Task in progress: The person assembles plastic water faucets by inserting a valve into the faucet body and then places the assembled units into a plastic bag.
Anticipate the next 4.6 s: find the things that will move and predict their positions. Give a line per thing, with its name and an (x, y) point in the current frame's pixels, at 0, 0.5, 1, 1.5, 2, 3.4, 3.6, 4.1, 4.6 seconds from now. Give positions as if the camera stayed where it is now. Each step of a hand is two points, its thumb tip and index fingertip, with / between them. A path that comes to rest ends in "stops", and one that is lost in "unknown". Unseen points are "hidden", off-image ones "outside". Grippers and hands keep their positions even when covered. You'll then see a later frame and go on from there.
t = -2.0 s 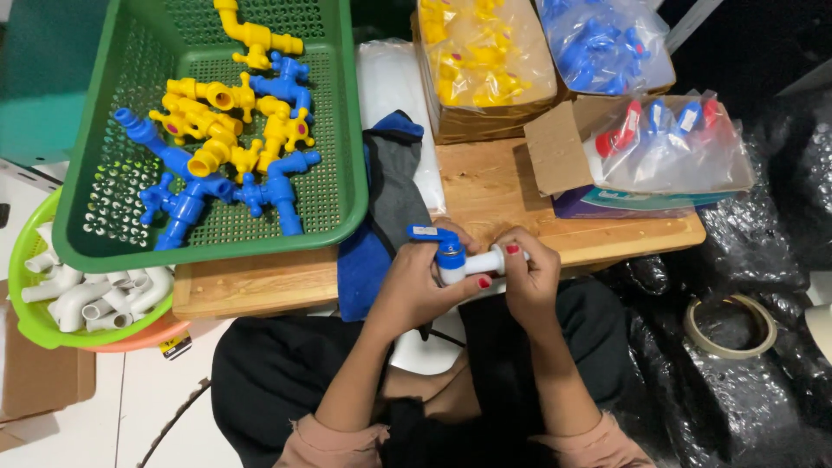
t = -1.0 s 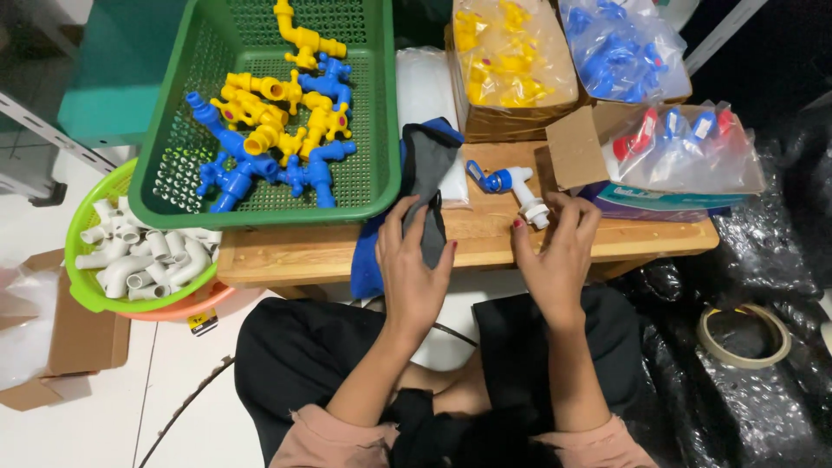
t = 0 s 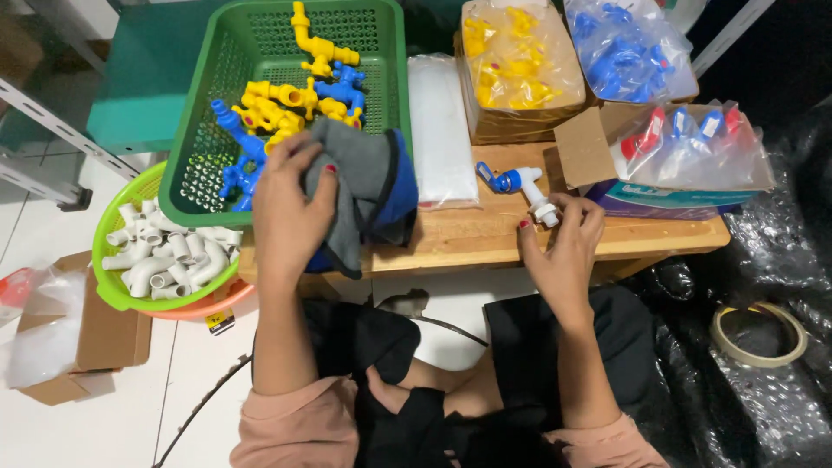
white faucet with blue handle: (523, 182) (523, 182) (523, 182) (523, 182) (523, 182) (531, 234) (529, 230) (533, 225) (542, 225)
gray and blue cloth: (358, 189) (345, 201) stops
clear plastic bag: hidden hidden (438, 137) (491, 169) (521, 172) (481, 178) (484, 184) (488, 199) (490, 197)
left hand: (331, 169)/(322, 148) (294, 167)/(263, 135) (371, 288)/(433, 287) (500, 222)/(490, 215) (508, 236)/(496, 230) (477, 179)/(480, 175) (485, 185)/(484, 179) (492, 201)/(486, 193) (495, 197)/(490, 198)
right hand: (525, 227)/(552, 200) (450, 185)/(445, 156) (436, 166)/(434, 162) (520, 181)/(520, 179) (555, 202)/(547, 184) (556, 253)/(560, 259) (554, 245)/(558, 254) (559, 240)/(561, 247) (572, 242)/(572, 249)

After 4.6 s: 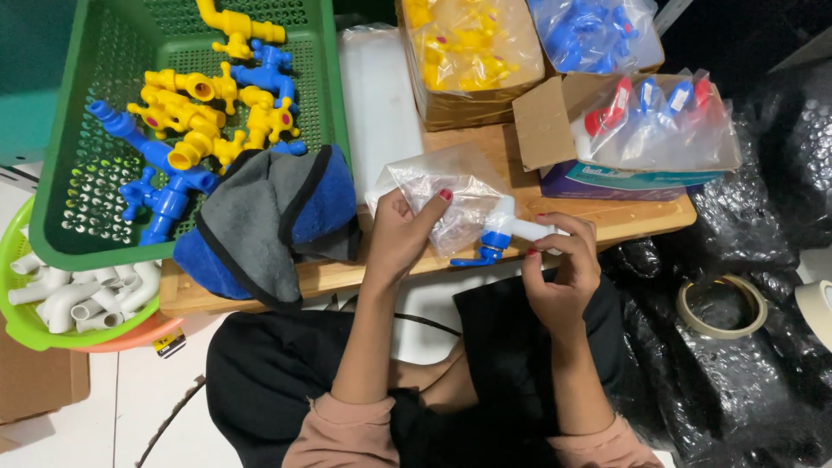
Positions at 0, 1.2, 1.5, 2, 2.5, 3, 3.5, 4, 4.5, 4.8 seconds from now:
white faucet with blue handle: (502, 229) (521, 214) (521, 209) (521, 207) (511, 215) (510, 218) (512, 222) (510, 226) (508, 220) (493, 222)
clear plastic bag: (445, 195) (457, 188) (463, 187) (478, 173) (478, 165) (482, 164) (478, 166) (482, 175) (473, 176) (469, 173)
left hand: (450, 195)/(445, 195) (466, 217)/(457, 227) (464, 221)/(460, 226) (458, 212)/(439, 163) (452, 204)/(409, 147) (450, 204)/(423, 149) (456, 212)/(429, 150) (466, 221)/(450, 158) (479, 219)/(469, 188) (459, 201)/(454, 183)
right hand: (535, 242)/(536, 252) (547, 235)/(552, 240) (545, 235)/(551, 240) (541, 236)/(538, 240) (520, 251)/(519, 243) (505, 229)/(522, 226) (499, 233)/(524, 242) (496, 235)/(522, 245) (491, 231)/(518, 237) (483, 236)/(504, 241)

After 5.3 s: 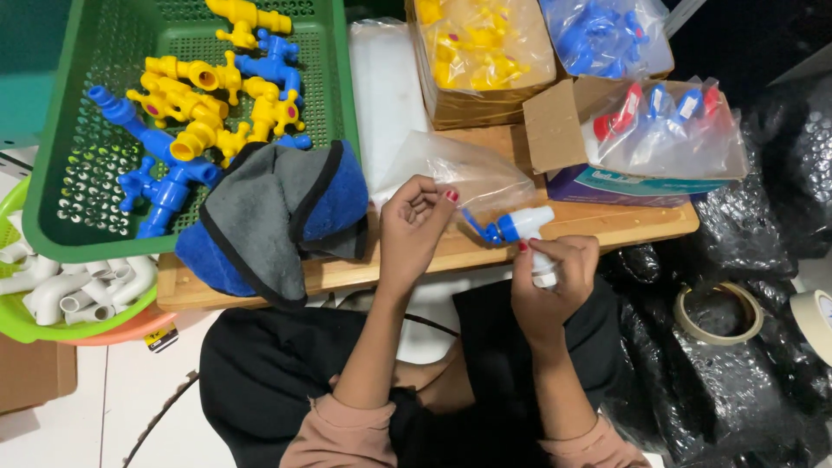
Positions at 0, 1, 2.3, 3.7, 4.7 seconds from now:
white faucet with blue handle: (519, 227) (505, 218) (493, 203) (490, 199) (498, 204)
clear plastic bag: (465, 175) (457, 175) (456, 195) (487, 206) (495, 204)
left hand: (454, 193)/(452, 192) (484, 218)/(481, 181) (458, 214)/(464, 225) (503, 242)/(462, 230) (468, 167)/(476, 188)
right hand: (526, 239)/(532, 246) (507, 236)/(532, 226) (519, 225)/(526, 196) (539, 200)/(536, 205) (554, 162)/(543, 152)

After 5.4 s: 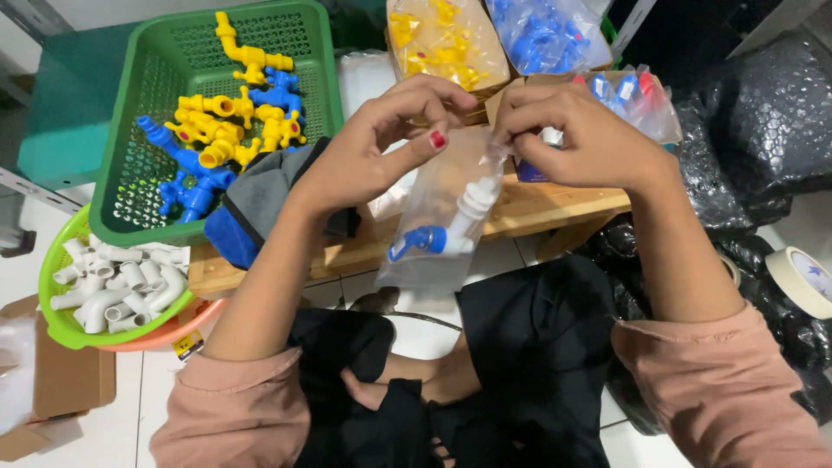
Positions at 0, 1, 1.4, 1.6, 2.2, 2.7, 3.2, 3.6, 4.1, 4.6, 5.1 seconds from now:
white faucet with blue handle: (450, 235) (487, 257) (446, 121) (451, 182) (452, 189) (451, 191) (446, 194) (440, 192) (437, 190) (435, 195) (436, 197)
clear plastic bag: (439, 214) (478, 205) (452, 113) (453, 193) (454, 233) (448, 216) (444, 208) (438, 204) (435, 201) stops
left hand: (447, 133)/(445, 141) (442, 173)/(426, 171) (414, 107)/(420, 81) (426, 224)/(433, 206) (436, 270)/(449, 248) (426, 267)/(439, 253) (422, 246)/(422, 243) (421, 221)/(416, 229) (416, 215)/(416, 202) (427, 246)/(422, 226) (423, 216)/(398, 193)
right hand: (522, 135)/(500, 156) (542, 133)/(541, 143) (520, 97)/(516, 106) (502, 206)/(501, 184) (480, 257)/(484, 234) (486, 248)/(478, 244) (485, 231)/(487, 232) (484, 213)/(480, 211) (469, 227)/(481, 190) (462, 233)/(464, 225) (459, 210)/(468, 211)

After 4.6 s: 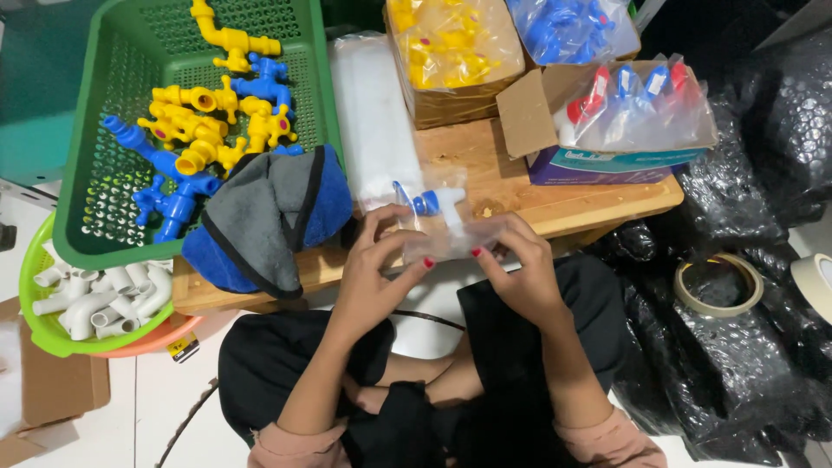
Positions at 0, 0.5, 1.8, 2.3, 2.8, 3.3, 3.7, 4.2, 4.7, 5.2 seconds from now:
white faucet with blue handle: (442, 204) (442, 205) (526, 185) (591, 87) (571, 96) (574, 87) (574, 74) (566, 104) stops
clear plastic bag: (439, 216) (437, 213) (543, 186) (603, 88) (577, 93) (580, 84) (578, 71) (569, 106) stops
left hand: (433, 263)/(428, 241) (429, 228)/(401, 200) (477, 172)/(468, 136) (591, 148)/(573, 60) (582, 142)/(577, 76) (573, 154)/(587, 71) (571, 172)/(585, 98) (561, 145)/(590, 70) (430, 184)/(438, 161) (428, 198)/(434, 185)
right hand: (471, 245)/(473, 236) (467, 217)/(477, 218) (579, 201)/(589, 166) (631, 100)/(649, 75) (585, 119)/(608, 83) (574, 133)/(586, 105) (564, 134)/(577, 128) (564, 176)/(553, 162) (464, 191)/(449, 161) (431, 222)/(428, 180)

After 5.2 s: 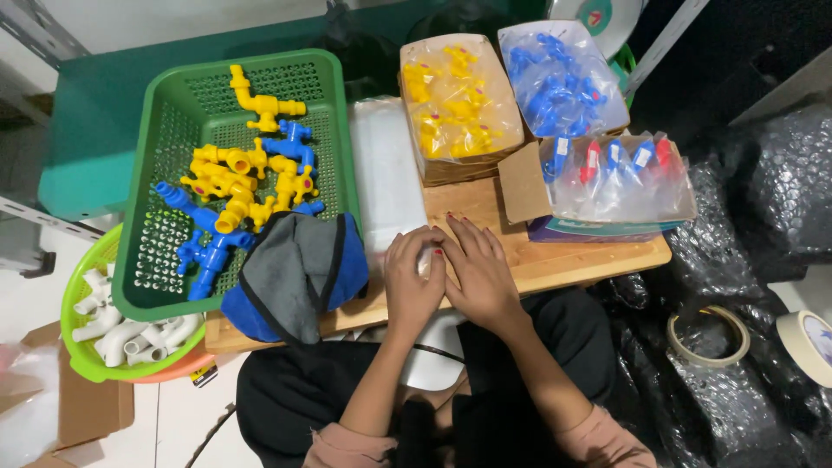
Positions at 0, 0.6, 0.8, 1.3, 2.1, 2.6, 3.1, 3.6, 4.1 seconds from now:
left hand: (435, 253)/(440, 242) (409, 264)/(430, 222) (410, 271)/(437, 232) (426, 262)/(439, 269) (430, 254)/(410, 223) (460, 250)/(419, 198) (461, 258)/(418, 201) (469, 261)/(438, 206) (458, 268)/(448, 232)
right hand: (437, 270)/(435, 232) (436, 272)/(438, 228) (438, 273)/(438, 230) (459, 243)/(461, 248) (447, 253)/(467, 207) (438, 254)/(461, 197) (440, 247)/(476, 202) (444, 251)/(475, 207) (465, 250)/(469, 230)

